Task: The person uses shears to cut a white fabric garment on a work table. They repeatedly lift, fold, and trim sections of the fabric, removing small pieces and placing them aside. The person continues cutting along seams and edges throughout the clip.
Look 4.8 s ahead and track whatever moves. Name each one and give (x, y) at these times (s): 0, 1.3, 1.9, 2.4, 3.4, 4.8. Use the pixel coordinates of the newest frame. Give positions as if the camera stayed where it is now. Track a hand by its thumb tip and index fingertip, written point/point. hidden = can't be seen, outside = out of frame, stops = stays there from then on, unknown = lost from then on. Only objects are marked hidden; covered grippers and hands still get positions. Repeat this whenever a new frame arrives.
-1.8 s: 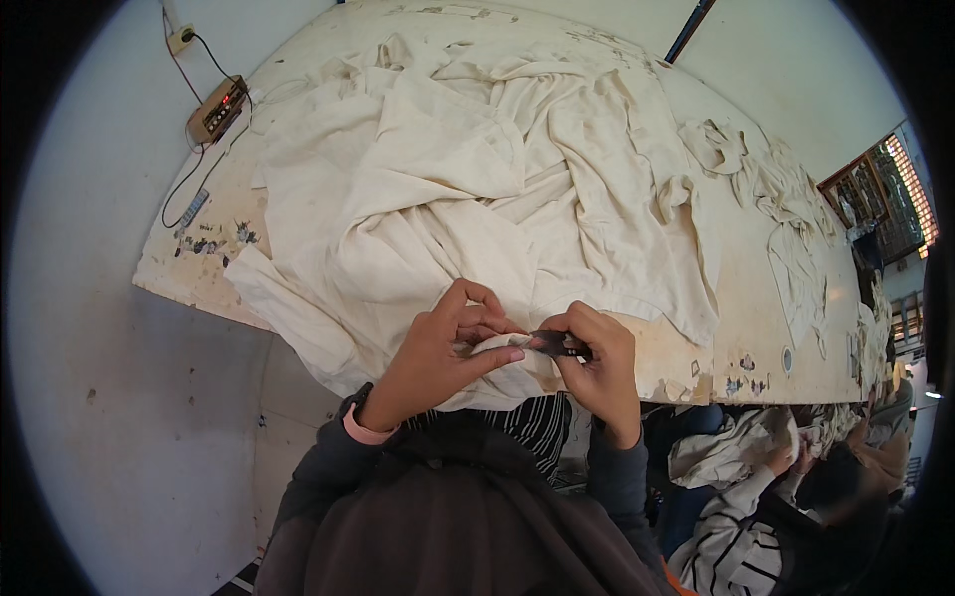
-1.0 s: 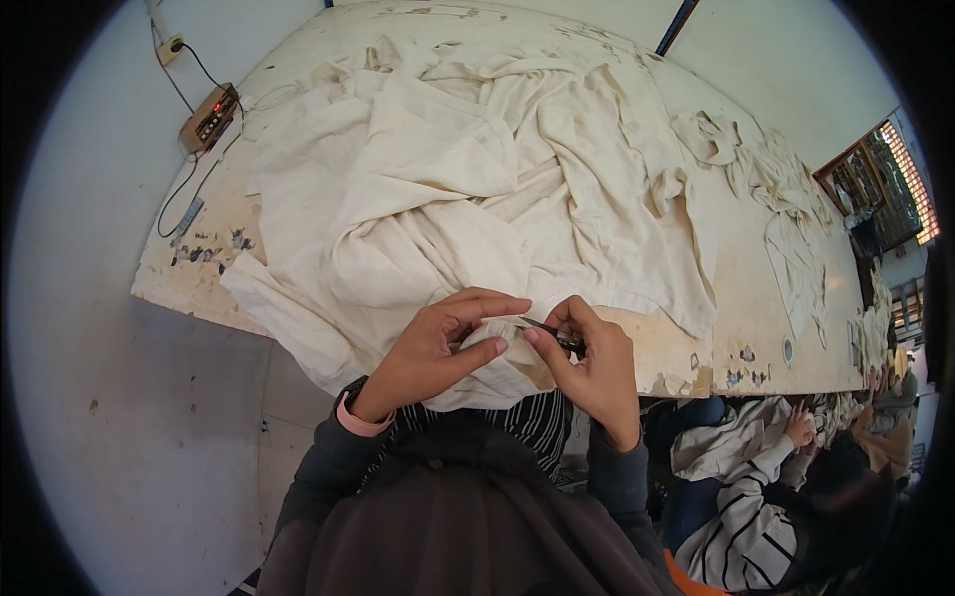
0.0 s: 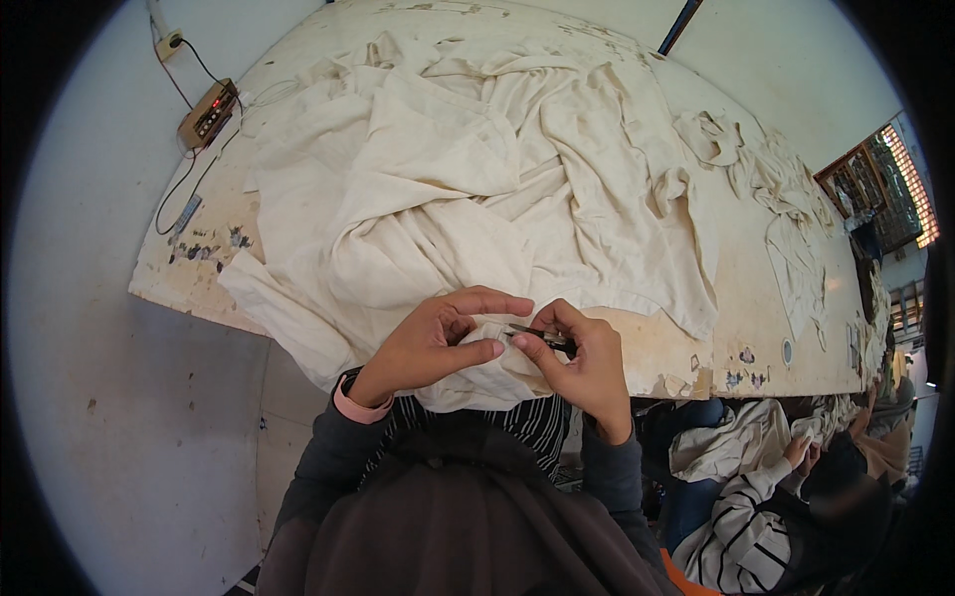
white shirt with collar label: (419, 250) (474, 237) (443, 262) (446, 261) (450, 250) (449, 233)
black thread snips: (546, 337) (776, 224) (523, 356) (598, 296) (580, 319) (552, 297)
left hand: (501, 353)/(524, 309) (312, 199)/(306, 180) (467, 388)/(467, 375) (428, 341)/(448, 309) (477, 337)/(468, 304) (440, 286)/(471, 312)
right hand: (514, 337)/(542, 332) (760, 205)/(767, 203) (519, 330)/(534, 331) (589, 296)/(590, 261) (533, 313)/(541, 310) (518, 296)/(525, 249)

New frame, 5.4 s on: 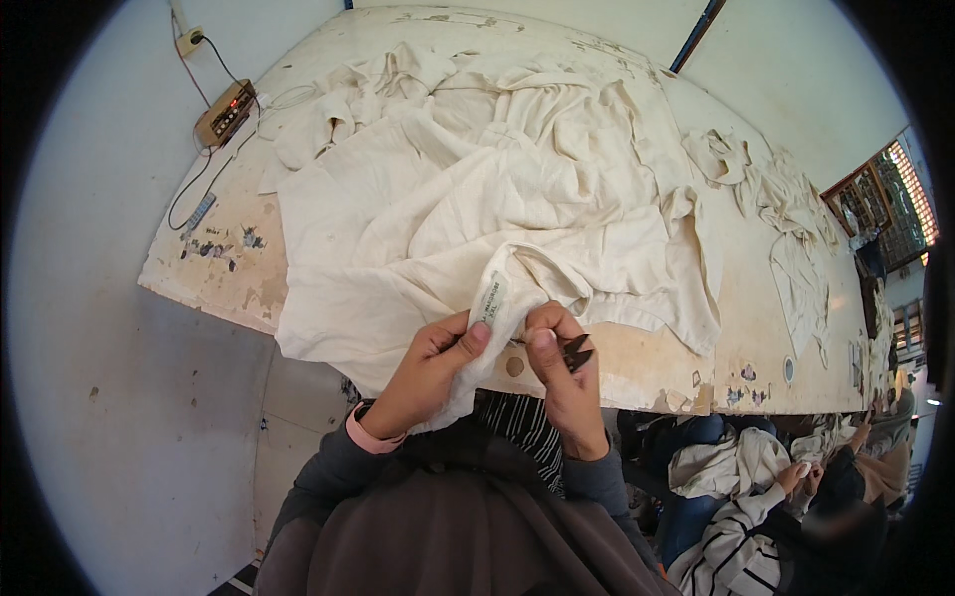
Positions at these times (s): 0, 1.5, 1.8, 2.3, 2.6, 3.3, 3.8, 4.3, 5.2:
black thread snips: (573, 353) (534, 350) (529, 348) (527, 349) (559, 328) (533, 338) (567, 327) (557, 331) (556, 390)
left hand: (486, 328)/(508, 324) (477, 324)/(507, 320) (474, 321)/(504, 316) (475, 322)/(506, 312) (483, 324)/(510, 318) (474, 312)/(506, 316) (481, 324)/(505, 322) (483, 312)/(489, 310) (490, 310)/(488, 285)
right hand: (520, 344)/(529, 337) (517, 359)/(529, 340) (515, 356)/(524, 334) (517, 352)/(525, 333) (529, 328)/(538, 305) (519, 343)/(532, 320) (532, 318)/(538, 295) (519, 321)/(521, 314) (530, 363)/(534, 339)

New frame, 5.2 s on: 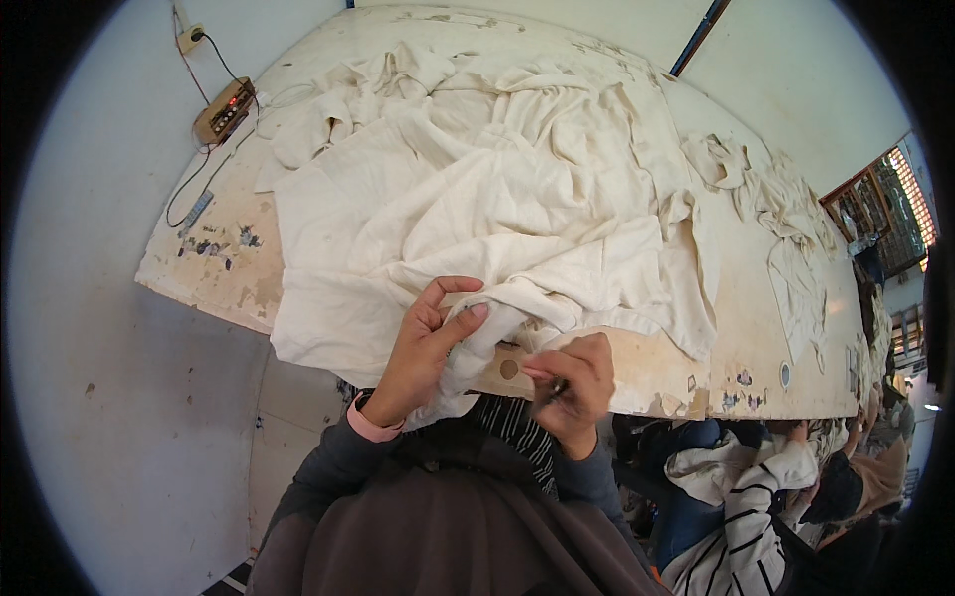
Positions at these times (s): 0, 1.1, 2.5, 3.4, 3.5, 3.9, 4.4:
white shirt with collar label: (469, 256) (466, 253) (461, 252) (455, 258) (460, 258) (447, 263) (455, 259)
black thread snips: (551, 393) (677, 262) (548, 321) (597, 296) (579, 307) (508, 396) (540, 392)
left hand: (485, 311)/(484, 286) (383, 281)/(383, 227) (448, 302)/(435, 265) (286, 229)/(275, 217) (285, 233)/(272, 217) (413, 294)/(446, 302) (393, 272)/(428, 246)
right hand: (525, 366)/(528, 342) (649, 251)/(655, 251) (515, 321)/(535, 298) (581, 286)/(598, 268) (567, 306)/(579, 275) (495, 362)/(476, 352) (519, 357)/(507, 360)

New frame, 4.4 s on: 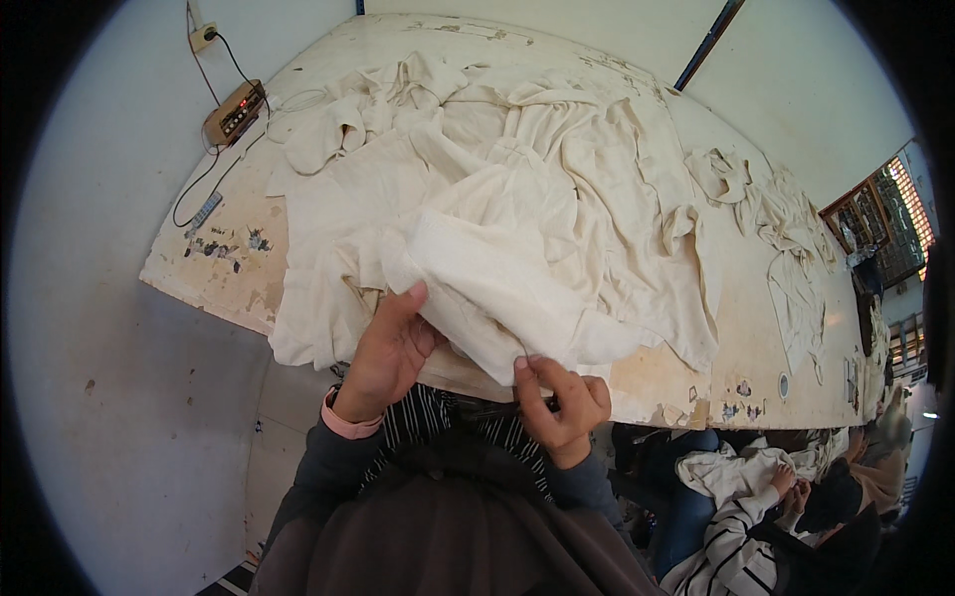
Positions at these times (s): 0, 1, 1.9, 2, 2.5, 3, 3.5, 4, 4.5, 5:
white shirt with collar label: (469, 271) (473, 277) (495, 281) (504, 280) (510, 243) (476, 243) (539, 293) (466, 290) (484, 291) (480, 291)
black thread snips: (549, 401) (563, 377) (701, 326) (732, 324) (833, 269) (577, 287) (731, 366) (576, 357) (595, 394) (585, 395)
left hand: (408, 282)/(442, 257) (521, 376)/(502, 335) (406, 276)/(405, 253) (372, 261)/(371, 236) (274, 211)/(281, 134) (540, 288)/(543, 267) (357, 235)/(370, 220) (487, 352)/(499, 325) (536, 390)/(531, 360) (503, 351)/(500, 347)
right hand: (528, 367)/(518, 370) (523, 373)/(522, 364) (675, 298)/(686, 295) (711, 290)/(721, 288) (816, 228)/(834, 217) (577, 286)/(590, 289) (708, 343)/(707, 349) (568, 344)/(578, 303) (559, 379)/(567, 358) (556, 394)/(582, 367)

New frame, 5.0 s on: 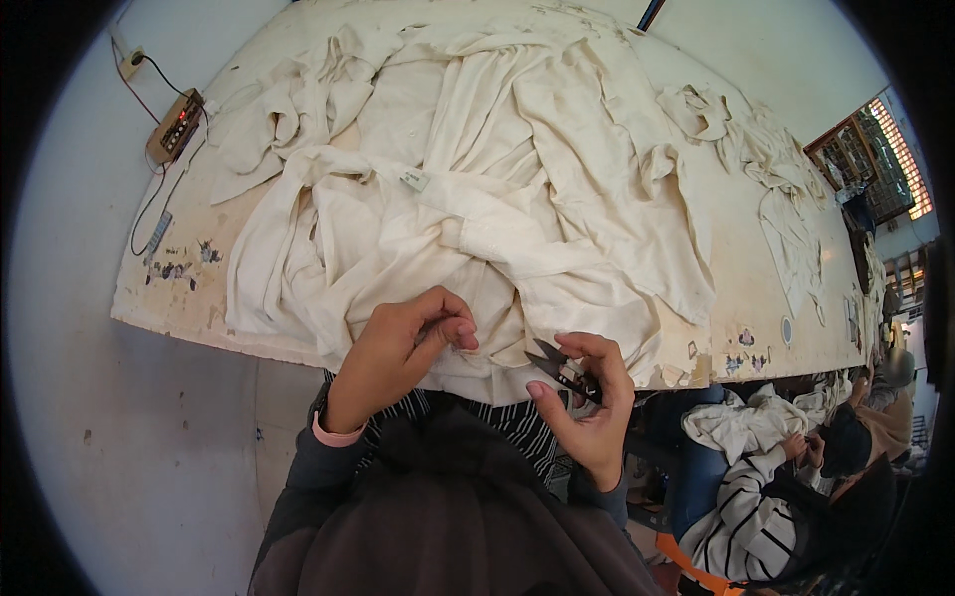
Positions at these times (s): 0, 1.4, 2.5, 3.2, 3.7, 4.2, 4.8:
black thread snips: (567, 372) (545, 363) (619, 375) (567, 382) (604, 421) (568, 376) (546, 371)
left hand: (468, 332)/(464, 328) (416, 292)/(403, 261) (518, 377)/(485, 347) (516, 377)/(489, 347) (517, 390)/(498, 350) (518, 381)/(490, 337) (523, 379)/(497, 336)
right hand: (534, 375)/(560, 340) (522, 365)/(532, 348) (557, 372)/(558, 371) (544, 387)/(566, 368) (543, 412)/(557, 396) (556, 378)/(572, 351) (550, 382)/(559, 352)

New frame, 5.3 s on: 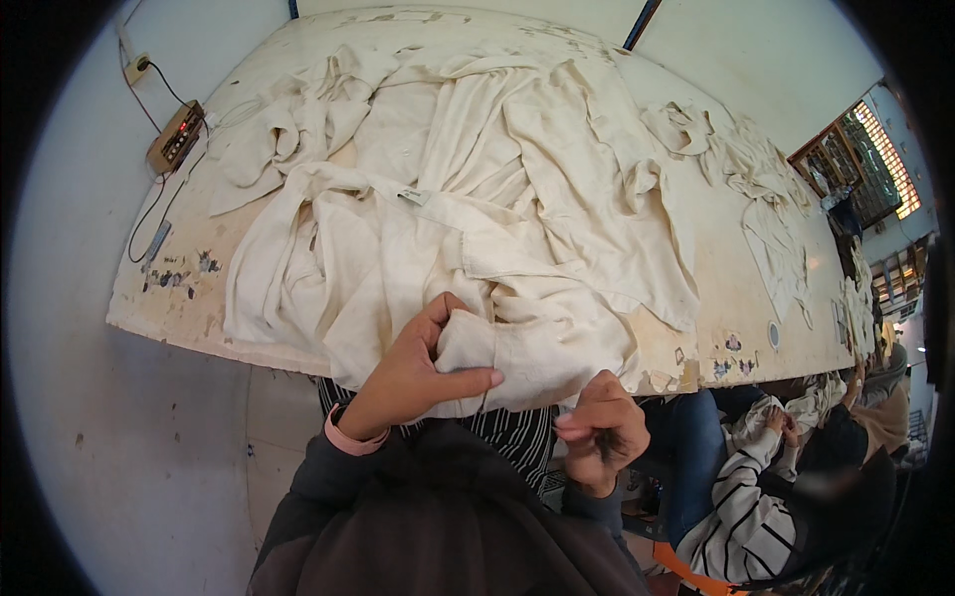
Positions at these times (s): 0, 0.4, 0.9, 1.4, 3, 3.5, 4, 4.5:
white shirt with collar label: (427, 280) (424, 281) (424, 283) (425, 281) (481, 298) (476, 287) (468, 290) (469, 292)
black thread snips: (603, 440) (535, 439) (533, 379) (636, 378) (693, 310) (480, 391) (500, 352) (483, 354)
left hand: (501, 381)/(479, 332) (503, 386)/(485, 336) (507, 379)/(490, 326) (491, 375)/(488, 338) (427, 319)/(410, 310) (461, 375)/(441, 335) (452, 364)/(430, 324) (450, 357)/(431, 322)
right hand: (539, 425)/(555, 410) (508, 405)/(519, 384) (526, 382)/(546, 365) (618, 367)/(636, 344) (686, 297)/(696, 279) (474, 380)/(452, 344) (490, 362)/(499, 327) (482, 364)/(485, 330)

